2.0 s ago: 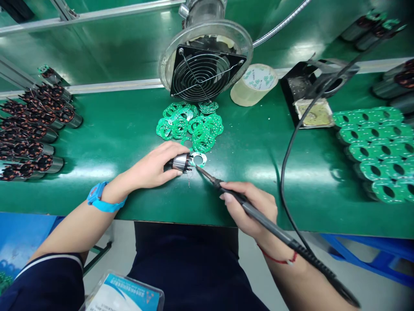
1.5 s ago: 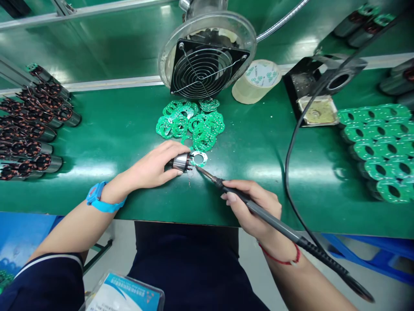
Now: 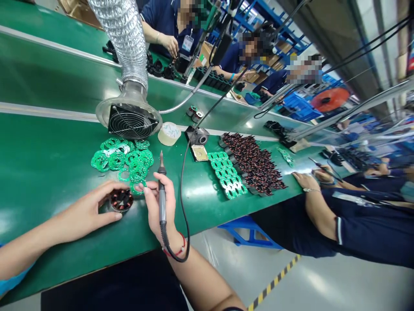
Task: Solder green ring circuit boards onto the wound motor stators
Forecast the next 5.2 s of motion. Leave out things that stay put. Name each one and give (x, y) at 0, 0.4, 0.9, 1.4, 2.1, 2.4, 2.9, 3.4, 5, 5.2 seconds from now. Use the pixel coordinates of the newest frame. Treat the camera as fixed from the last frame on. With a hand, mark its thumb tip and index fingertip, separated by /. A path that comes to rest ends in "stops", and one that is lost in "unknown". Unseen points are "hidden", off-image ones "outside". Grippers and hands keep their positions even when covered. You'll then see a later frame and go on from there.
soldering iron: (162, 200) (146, 207) (146, 193) (136, 200) (147, 202) (150, 203) (139, 195) (132, 195) hidden (151, 202)
wound motor stator: (120, 200) (121, 199) (125, 199) (120, 195) (128, 198) (130, 196) (127, 194) (125, 193) (124, 200) (124, 198)
green ring circuit board: (138, 187) (133, 196) (136, 192) (125, 193) (129, 197) (132, 193) (127, 191) (125, 191) (126, 196) (126, 195)
left hand: (123, 210)/(128, 188) (123, 206)/(128, 191) (115, 200)/(127, 189) (118, 200)/(125, 185) (125, 200)/(137, 191) (128, 196)/(137, 186) (122, 198)/(127, 180) unknown
right hand: (145, 189)/(152, 175) (127, 206)/(132, 182) (132, 198)/(133, 177) (124, 196)/(126, 180) (143, 196)/(138, 183) (141, 197)/(138, 183) (132, 201)/(125, 180) (118, 203)/(121, 180) unknown

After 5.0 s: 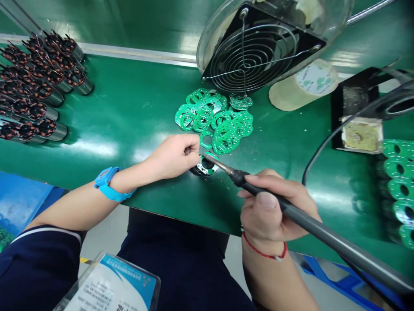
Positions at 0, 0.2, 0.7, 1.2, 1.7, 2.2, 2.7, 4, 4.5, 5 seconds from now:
soldering iron: hidden (259, 190) (242, 174) (224, 184) (241, 195) (300, 213) (290, 205) (238, 196) (257, 205) (281, 215)
green ring circuit board: (208, 164) (208, 163) (215, 159) (209, 165) (207, 163) (210, 165) (212, 164) (204, 162) stops
left hand: (191, 156)/(189, 159) (193, 156)/(190, 159) (200, 172)/(193, 168) (203, 157)/(201, 162) (200, 154)/(198, 156) (197, 153)/(198, 158) (196, 153)/(198, 157) (196, 157)/(193, 161) (190, 156)/(187, 161) (191, 154)/(188, 161)

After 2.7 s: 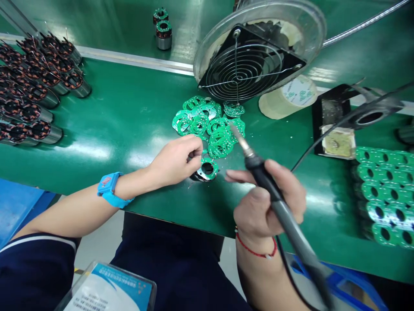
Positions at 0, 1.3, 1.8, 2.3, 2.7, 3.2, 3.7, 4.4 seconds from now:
soldering iron: (279, 207) (233, 199) (251, 207) (272, 216) (248, 192) (228, 186) (223, 190) (215, 175)
wound motor stator: (204, 171) (196, 169) (200, 168) (201, 169) (201, 168) (201, 168) (207, 162) (206, 157)
green ring circuit board: (208, 168) (200, 167) (202, 165) (203, 166) (203, 166) (203, 164) (209, 160) (207, 155)
left hand: (193, 157)/(194, 161) (193, 161)/(190, 165) (187, 160)/(184, 165) (188, 158)/(185, 165) (186, 159)/(186, 166) (197, 178)/(202, 156) (201, 171)/(205, 150) (193, 166)/(201, 150)
right hand: (244, 181)/(260, 157) (213, 175)/(212, 156) unknown

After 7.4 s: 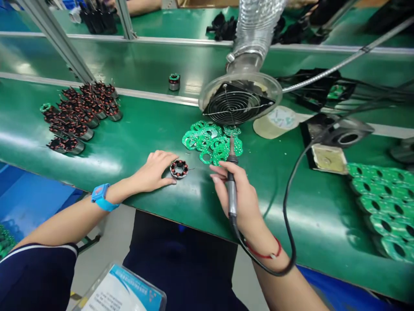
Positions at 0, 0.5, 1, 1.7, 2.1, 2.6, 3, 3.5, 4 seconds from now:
soldering iron: (232, 188) (215, 169) (244, 196) (271, 205) (269, 205) (269, 206) (260, 213) (258, 211) (249, 192)
wound motor stator: (179, 168) (183, 159) (191, 166) (193, 166) (193, 165) (193, 166) (193, 166) (192, 167) (197, 170)
green ring circuit board: (206, 157) (207, 156) (206, 167) (206, 167) (206, 167) (206, 167) (206, 167) (206, 167) (220, 170)
left hand: (176, 181)/(179, 159) (178, 167)/(191, 156) (192, 179)/(201, 159) (196, 177)/(201, 161) (197, 177)/(200, 161) (197, 177)/(200, 160) (197, 177)/(200, 161) (196, 177)/(199, 162) (197, 182)/(204, 164)
right hand: (215, 180)/(217, 165) (209, 169)/(208, 151) (225, 179)/(224, 164) (239, 191)/(235, 183) (237, 191)/(235, 183) (237, 192)/(234, 184) (232, 195)/(228, 189) (230, 193)/(234, 180) (223, 173)/(234, 162)

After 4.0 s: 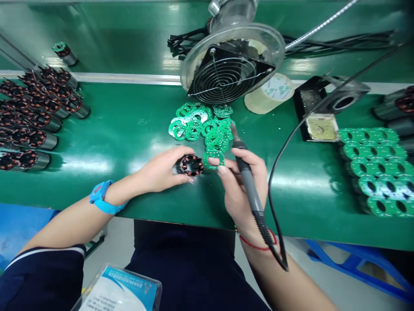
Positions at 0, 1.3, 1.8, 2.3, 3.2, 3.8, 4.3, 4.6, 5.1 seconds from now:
soldering iron: (250, 186) (229, 195) (223, 177) (218, 183) (224, 185) (210, 174) (209, 187) (238, 187) (260, 197)
wound motor stator: (188, 165) (199, 179) (193, 174) (191, 169) (197, 170) (189, 166) stops
green ring circuit board: (213, 160) (212, 180) (208, 168) (201, 168) (197, 167) (189, 162) stops
left hand: (191, 178)/(195, 157) (190, 186)/(197, 171) (175, 167)/(195, 162) (188, 177)/(200, 162) (201, 174)/(209, 158) (177, 158)/(176, 164) (184, 160)/(181, 161) (180, 160)/(178, 161) (180, 159)/(177, 161)
right hand: (219, 167)/(230, 151) (204, 193)/(209, 169) (204, 178)/(208, 154) (197, 179)/(210, 159) (207, 177)/(216, 160) (188, 171)/(195, 154) (192, 175)/(186, 160) (211, 174)/(209, 159) (223, 183)/(216, 173)

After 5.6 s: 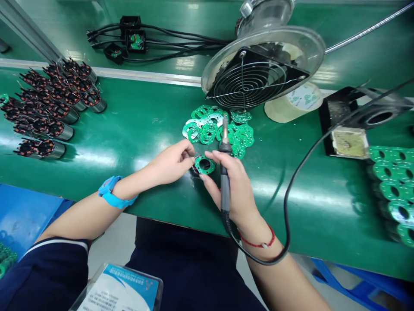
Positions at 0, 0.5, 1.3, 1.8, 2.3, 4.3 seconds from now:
soldering iron: (225, 180) (231, 179) (221, 189) (277, 205) (272, 206) (280, 217)
right hand: (204, 175)/(210, 152) (208, 174)/(219, 152) (204, 180)/(202, 161) (245, 186)/(237, 167) (239, 183)/(235, 163) (238, 196)/(232, 183)

